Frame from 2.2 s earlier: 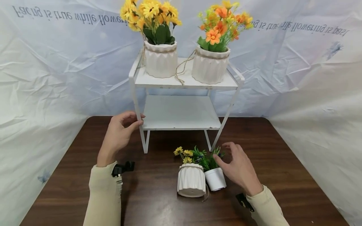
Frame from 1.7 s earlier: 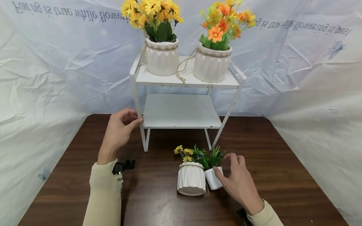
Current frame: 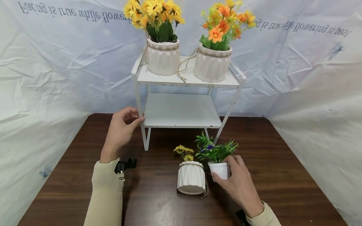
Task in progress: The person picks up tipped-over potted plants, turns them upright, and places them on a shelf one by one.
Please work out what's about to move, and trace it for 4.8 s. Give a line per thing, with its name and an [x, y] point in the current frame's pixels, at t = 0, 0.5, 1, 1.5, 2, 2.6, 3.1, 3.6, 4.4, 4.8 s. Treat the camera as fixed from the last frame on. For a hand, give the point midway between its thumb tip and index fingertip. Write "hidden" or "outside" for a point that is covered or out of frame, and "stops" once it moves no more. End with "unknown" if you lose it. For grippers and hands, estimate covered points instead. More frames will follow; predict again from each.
small white pot with purple flowers and green leaves: [218, 168] [217, 164] [216, 159] [215, 146] [214, 136] [213, 125] [208, 119] [201, 115] [201, 109] [203, 111]
right hand: [219, 170] [218, 167] [218, 162] [218, 149] [216, 139] [215, 127] [209, 120] [203, 113] [206, 109] [208, 112]

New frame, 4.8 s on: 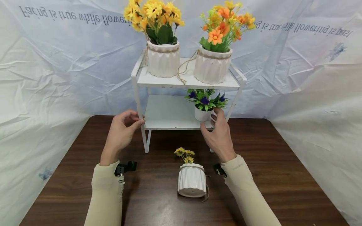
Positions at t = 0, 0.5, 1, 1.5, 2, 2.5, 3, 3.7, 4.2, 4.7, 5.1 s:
ribbed white ceramic pot with a few yellow daisies: [192, 179] [192, 179] [192, 179] [192, 179] [192, 179] [189, 177] [188, 177] [188, 179] [186, 181] [182, 180] [180, 171]
right hand: [209, 114] [211, 121] [204, 135] [192, 155] [188, 167] [189, 170] [189, 172] [188, 177] [185, 182] [181, 180] [180, 173]

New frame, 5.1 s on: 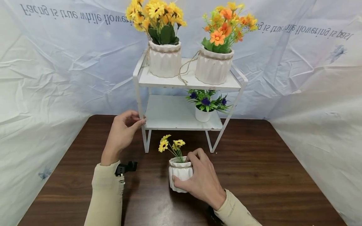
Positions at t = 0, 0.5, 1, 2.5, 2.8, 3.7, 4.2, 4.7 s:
ribbed white ceramic pot with a few yellow daisies: [181, 172] [178, 168] [179, 159] [176, 127] [175, 123] [172, 115] [170, 113] hidden
right hand: [181, 174] [176, 170] [179, 161] [177, 129] [175, 124] [170, 116] [168, 113] unknown

